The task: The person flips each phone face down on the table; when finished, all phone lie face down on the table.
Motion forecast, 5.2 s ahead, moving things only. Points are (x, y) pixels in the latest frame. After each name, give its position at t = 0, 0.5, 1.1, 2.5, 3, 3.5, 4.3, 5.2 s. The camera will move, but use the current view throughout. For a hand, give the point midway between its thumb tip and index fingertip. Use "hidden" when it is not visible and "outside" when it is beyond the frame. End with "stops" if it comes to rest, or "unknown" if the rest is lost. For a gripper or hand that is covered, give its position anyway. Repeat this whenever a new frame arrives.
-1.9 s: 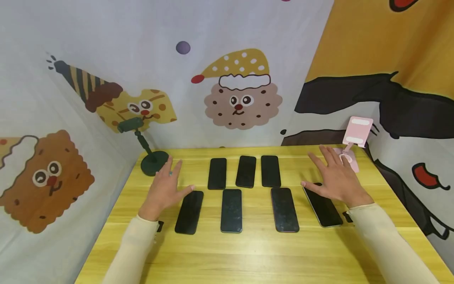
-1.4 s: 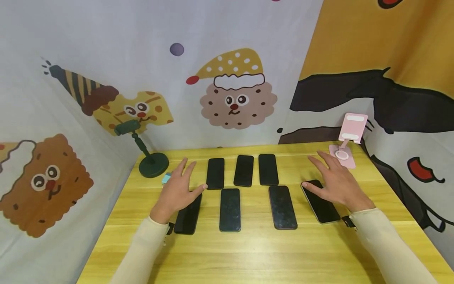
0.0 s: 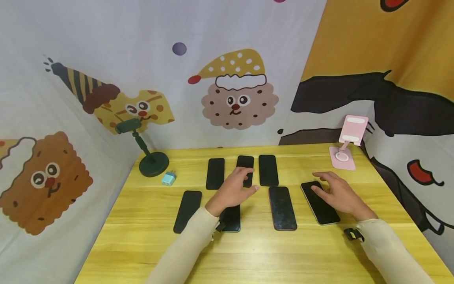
white smartphone: (321, 203) (321, 203) (321, 203) (319, 201) (322, 200) (323, 198) (323, 194) (322, 198)
left hand: (258, 179) (276, 184) (293, 190) (307, 191) (313, 191) (319, 190) (318, 194) (313, 193)
right hand: (315, 181) (318, 181) (324, 185) (319, 195) (315, 193) (318, 190) (330, 185) (329, 190)

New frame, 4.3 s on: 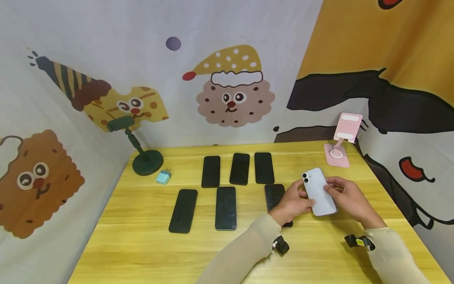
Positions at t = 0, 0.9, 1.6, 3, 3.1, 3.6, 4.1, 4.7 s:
left hand: (314, 192) (309, 191) (313, 198) (279, 188) (275, 188) (268, 193) stops
right hand: (326, 183) (324, 187) (323, 192) (301, 187) (298, 187) (289, 192) (285, 195) (281, 195)

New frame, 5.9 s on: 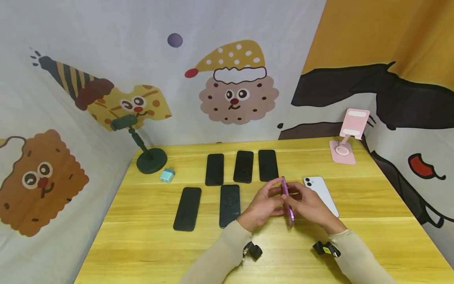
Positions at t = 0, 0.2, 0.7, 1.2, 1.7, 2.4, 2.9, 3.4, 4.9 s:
left hand: (288, 190) (289, 191) (282, 192) (277, 194) (276, 191) (276, 196) (275, 196) (274, 197) (227, 192)
right hand: (284, 191) (285, 192) (292, 189) (292, 187) (293, 187) (293, 192) (291, 195) (289, 196) (249, 185)

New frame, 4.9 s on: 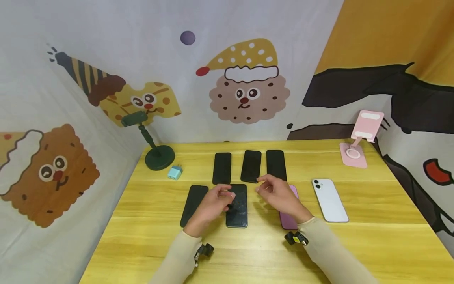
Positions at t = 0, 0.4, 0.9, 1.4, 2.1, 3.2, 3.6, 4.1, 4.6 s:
light blue smartphone: (237, 206) (237, 206) (237, 205) (238, 204) (242, 203) (250, 202) (251, 202) (248, 204) (248, 206)
left hand: (235, 192) (227, 193) (227, 194) (228, 192) (240, 191) (246, 196) (245, 197) (242, 197) (241, 200)
right hand: (257, 186) (244, 187) (245, 193) (246, 194) (243, 191) (256, 190) (260, 191) (258, 193) (258, 195)

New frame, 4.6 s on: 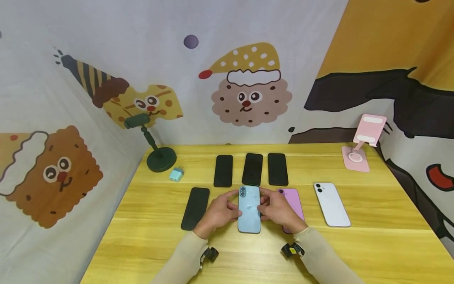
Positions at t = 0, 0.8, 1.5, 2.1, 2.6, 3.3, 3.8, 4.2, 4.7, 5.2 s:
black smartphone: (195, 208) (195, 208) (195, 208) (195, 208) (195, 208) (196, 208) (196, 208) (199, 208) (208, 208) (213, 208)
left hand: (242, 203) (242, 204) (232, 203) (201, 199) (186, 197) (189, 195) (191, 196) (199, 195) (208, 196) (209, 199)
right hand: (259, 198) (258, 199) (246, 195) (221, 192) (212, 196) (207, 200) (206, 200) (207, 196) (207, 195) (218, 195)

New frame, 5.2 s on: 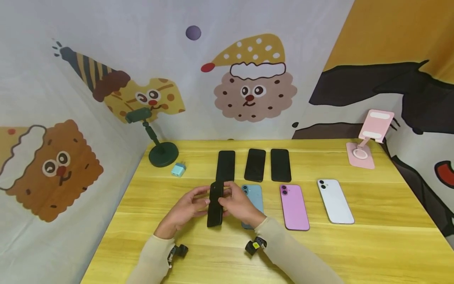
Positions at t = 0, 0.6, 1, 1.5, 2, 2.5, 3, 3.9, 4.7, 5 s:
left hand: (211, 195) (209, 195) (208, 197) (207, 200) (208, 200) (208, 199) (222, 188) (261, 168) (277, 161) (277, 160)
right hand: (220, 191) (225, 189) (225, 193) (223, 196) (224, 196) (223, 197) (235, 192) (270, 172) (291, 158) (291, 160)

